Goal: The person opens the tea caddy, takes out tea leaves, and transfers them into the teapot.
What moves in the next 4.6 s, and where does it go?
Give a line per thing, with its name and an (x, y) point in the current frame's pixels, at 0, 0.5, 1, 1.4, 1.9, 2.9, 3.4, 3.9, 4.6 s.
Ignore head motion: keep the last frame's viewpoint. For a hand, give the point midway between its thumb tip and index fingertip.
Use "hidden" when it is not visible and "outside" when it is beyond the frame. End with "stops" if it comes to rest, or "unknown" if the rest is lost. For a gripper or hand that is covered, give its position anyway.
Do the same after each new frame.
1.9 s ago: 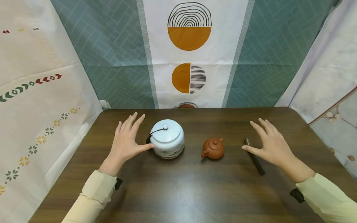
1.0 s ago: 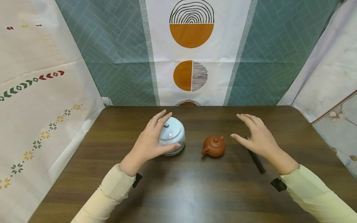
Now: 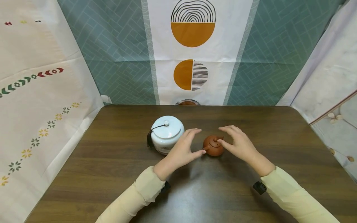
small brown clay teapot lid: (215, 141) (215, 141) (215, 141) (214, 141) (218, 139) (223, 165) (219, 176) stops
left hand: (202, 140) (206, 141) (210, 142) (210, 142) (210, 142) (211, 142) (211, 142) (211, 141) (201, 133)
right hand: (218, 135) (215, 140) (214, 140) (213, 140) (218, 139) (224, 166) (219, 178) (218, 179) (211, 155)

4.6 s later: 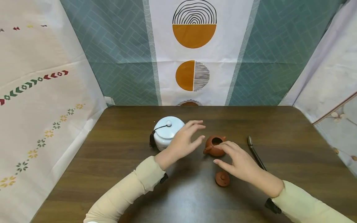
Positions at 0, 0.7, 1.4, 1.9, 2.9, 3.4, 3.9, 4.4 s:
left hand: (203, 133) (170, 120) stops
right hand: (214, 155) (195, 134) (180, 131) stops

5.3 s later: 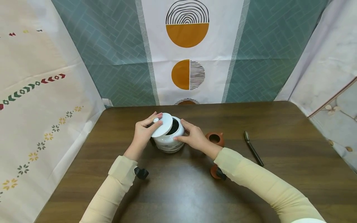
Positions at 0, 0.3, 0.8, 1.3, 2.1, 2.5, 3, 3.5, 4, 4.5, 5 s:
white tea caddy lid with tassel: (160, 125) (156, 130) (151, 145) (161, 163) (172, 173) (175, 176) stops
left hand: (160, 119) (157, 124) (152, 140) (164, 159) (176, 170) (180, 175) (180, 175) (181, 175) (179, 166) (169, 151) (158, 133)
right hand: (176, 129) (176, 129) (176, 129) (176, 129) (176, 129) (176, 129) (175, 129) (176, 128) (192, 123) (220, 119) (237, 129)

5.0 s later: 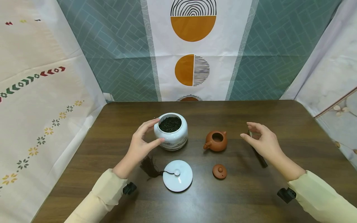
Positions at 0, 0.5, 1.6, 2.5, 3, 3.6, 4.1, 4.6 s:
dark-handled metal tea scoop: (257, 152) (257, 152) (257, 148) (258, 147) (261, 143) (265, 138) (269, 128) (269, 124)
right hand: (243, 129) (252, 144) (260, 156) (264, 154) (264, 146) (267, 138) (272, 128) (276, 123)

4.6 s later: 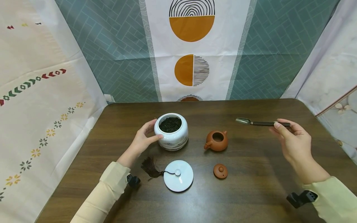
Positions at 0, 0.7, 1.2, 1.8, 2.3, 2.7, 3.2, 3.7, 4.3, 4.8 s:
dark-handled metal tea scoop: (263, 123) (256, 121) (241, 117) (218, 111) (199, 109) (189, 111) (182, 112) (179, 113) stops
right hand: (275, 122) (269, 116) (252, 110) (227, 103) (208, 99) (194, 102) (184, 103) (177, 105) (173, 112) (175, 112)

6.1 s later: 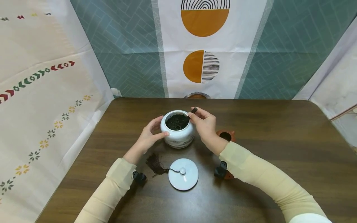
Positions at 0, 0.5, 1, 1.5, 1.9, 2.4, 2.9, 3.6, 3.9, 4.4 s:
dark-handled metal tea scoop: (189, 117) (188, 118) (188, 117) (190, 116) (192, 113) (198, 111) (206, 113) (226, 120) (236, 124) (244, 129)
scoopful of dark tea leaves: hidden hidden (176, 125) (176, 124) (177, 120) (183, 118) (191, 119) (210, 124) (219, 128) (227, 133)
right hand: (188, 111) (191, 109) (195, 108) (197, 106) (201, 104) (209, 102) (219, 104) (237, 112) (247, 117) (255, 122)

